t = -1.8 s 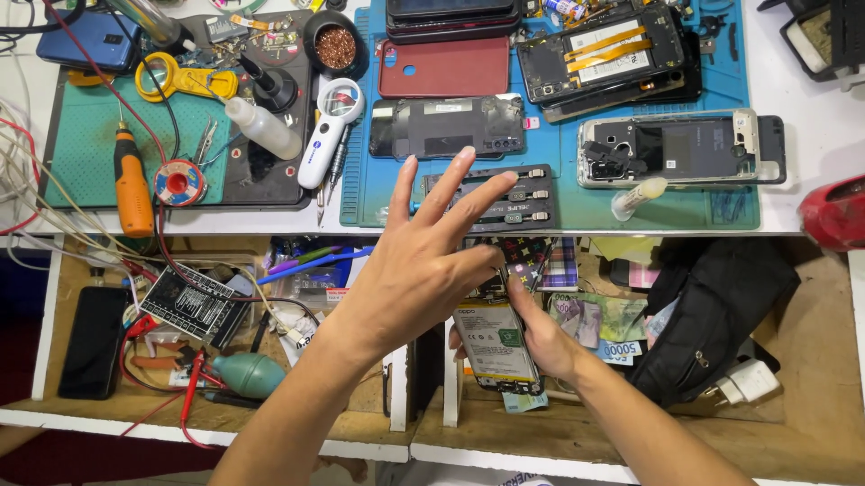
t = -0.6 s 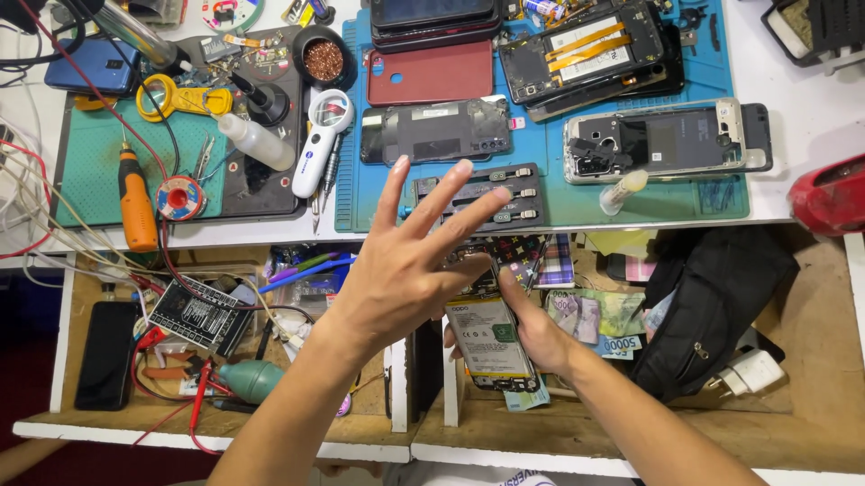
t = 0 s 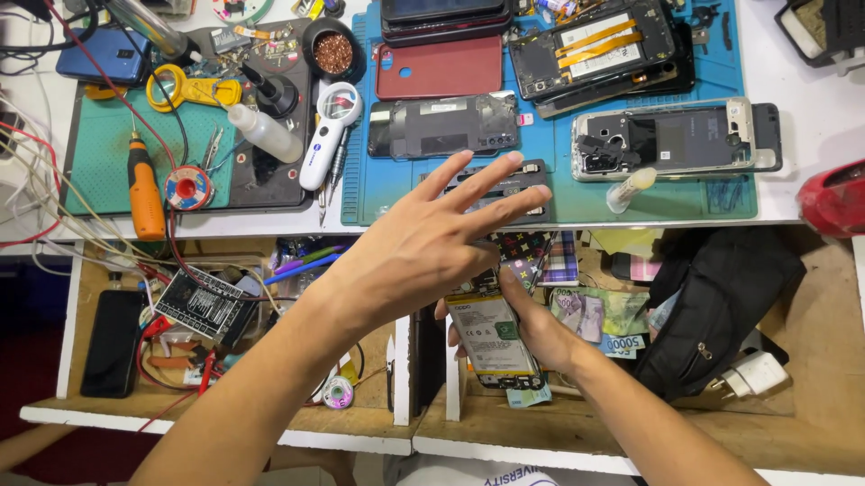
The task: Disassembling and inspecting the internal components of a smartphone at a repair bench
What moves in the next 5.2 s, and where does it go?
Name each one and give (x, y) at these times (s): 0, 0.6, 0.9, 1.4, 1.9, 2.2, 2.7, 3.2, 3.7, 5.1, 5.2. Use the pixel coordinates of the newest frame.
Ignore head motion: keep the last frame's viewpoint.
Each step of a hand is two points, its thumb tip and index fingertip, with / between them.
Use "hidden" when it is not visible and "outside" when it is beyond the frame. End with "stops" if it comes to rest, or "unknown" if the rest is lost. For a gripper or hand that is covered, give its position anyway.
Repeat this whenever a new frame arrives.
opened Oppo smartphone with exposed battery: (492, 324) (495, 323) (496, 322) (498, 321) (498, 324) (497, 325) (500, 323) (500, 323) (501, 320) (499, 281) (501, 279)
left hand: (473, 276)/(469, 274) (479, 272)/(479, 270) (480, 261)/(482, 257) (493, 273)/(471, 265) (498, 268)/(466, 273) (474, 272)/(465, 272) (493, 278)/(507, 261) (503, 277)/(513, 260) (478, 274)/(513, 249) (534, 290)/(519, 268) (533, 285)/(526, 275)
right hand: (506, 265)/(443, 314) (522, 261)/(443, 306) (526, 259)/(444, 306) (535, 255)/(444, 299) (528, 259)/(442, 298) (526, 261)/(442, 303) (530, 260)/(451, 299) (508, 261)/(448, 298) (520, 258)/(455, 310) (570, 280)/(487, 331) (572, 276)/(473, 289)

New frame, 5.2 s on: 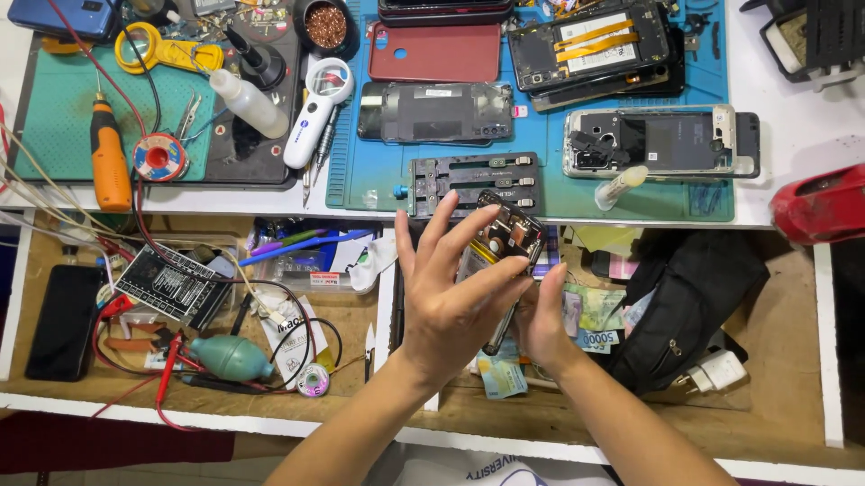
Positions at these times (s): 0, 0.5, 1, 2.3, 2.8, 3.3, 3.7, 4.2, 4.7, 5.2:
opened Oppo smartphone with exposed battery: (495, 270) (507, 267) (508, 276) (489, 294) (486, 302) (491, 297) (491, 294) (495, 288) stops
left hand: (530, 276)/(523, 266) (535, 257)/(528, 265) (507, 257)/(493, 224) (442, 289)/(445, 258) (500, 276)/(498, 259) (512, 256)/(514, 259) (514, 244)/(512, 248) (519, 236)/(525, 245) (525, 231)/(523, 237) (524, 235)/(533, 239)
right hand: (564, 270)/(463, 279) (551, 261)/(487, 242) (564, 248)/(484, 247) (562, 244)/(450, 257) (552, 275)/(512, 253) (542, 273)/(475, 245) (544, 254)/(493, 226) (538, 248)/(489, 224) (541, 249)/(496, 222) (539, 247)/(489, 217)

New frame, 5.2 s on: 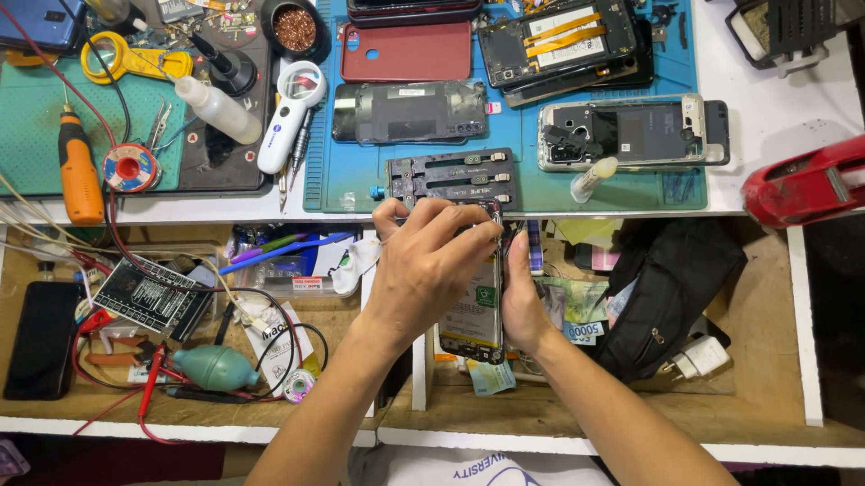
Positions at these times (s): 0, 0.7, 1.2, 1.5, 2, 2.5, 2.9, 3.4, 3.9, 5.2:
opened Oppo smartphone with exposed battery: (472, 283) (473, 282) (473, 282) (474, 281) (473, 281) (468, 290) (449, 295) (435, 276) (448, 300) (454, 288)
left hand: (493, 232)/(501, 235) (496, 227)/(496, 232) (495, 232)/(494, 234) (491, 229)/(494, 234) (488, 226)/(491, 234) (465, 235)/(467, 241) (433, 247)/(435, 247) (420, 251)/(424, 254) (410, 242)/(409, 234) (431, 301)/(430, 265)
right hand: (509, 243)/(462, 216) (510, 242)/(469, 211) (518, 245)/(481, 219) (518, 245)/(481, 216) (516, 246)/(483, 214) (507, 246)/(478, 224) (486, 258)/(428, 266) (467, 258)/(415, 271) (488, 256)/(416, 301) (514, 225)/(423, 246)

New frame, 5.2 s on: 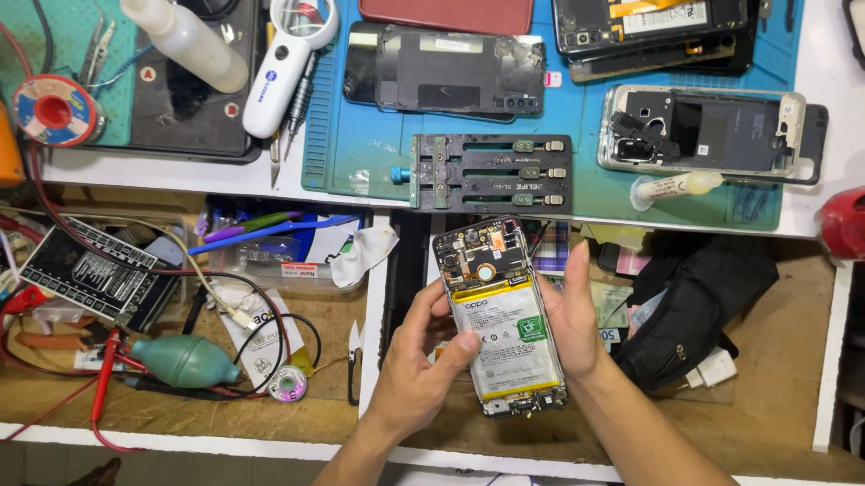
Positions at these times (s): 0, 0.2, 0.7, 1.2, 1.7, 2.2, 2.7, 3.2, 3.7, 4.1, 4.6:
opened Oppo smartphone with exposed battery: (499, 317) (493, 316) (492, 330) (485, 334) stops
left hand: (473, 334)/(463, 279) (470, 333)/(462, 279) (472, 356)/(462, 288) (460, 348)/(449, 281) (466, 356)/(454, 286) (468, 357)/(458, 292) (471, 361)/(461, 294) (477, 361)/(436, 322) (475, 362)/(455, 327) (469, 359)/(471, 335) (465, 356)/(489, 330)
right hand: (583, 249)/(461, 259) (565, 250)/(464, 284) (517, 278)/(465, 291) (536, 279)/(457, 289) (585, 259)/(437, 289) (586, 261)/(444, 295) (590, 265)/(429, 300) (591, 263)/(428, 295) (589, 264)/(425, 296) (585, 263)/(446, 304) (582, 267)/(450, 299)

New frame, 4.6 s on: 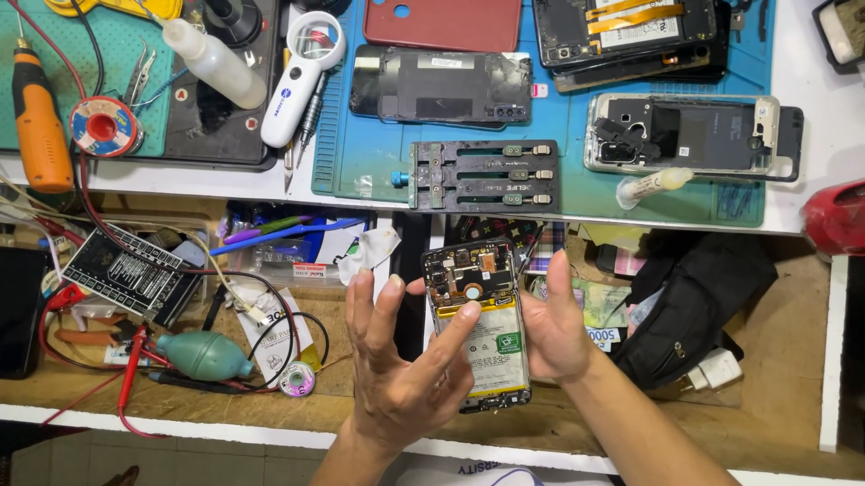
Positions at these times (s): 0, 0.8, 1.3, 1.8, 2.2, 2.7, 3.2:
opened Oppo smartphone with exposed battery: (476, 325) (478, 326) (478, 330) (513, 296) (510, 300) (505, 302) (502, 314)
green and purple pry tool: (264, 229) (264, 229) (264, 229) (264, 229) (275, 233) (243, 252) (251, 246)
left hand: (455, 340)/(473, 312) (455, 344)/(479, 293) (479, 345)/(420, 326) (266, 291)/(270, 312) (266, 254)/(263, 227) (223, 272)/(217, 246) (213, 265)/(223, 236)
right hand: (562, 258)/(441, 288) (563, 262)/(445, 284) (565, 258)/(440, 289) (613, 237)/(459, 244) (607, 243)/(459, 247) (598, 244)/(456, 248) (597, 252)/(445, 270)

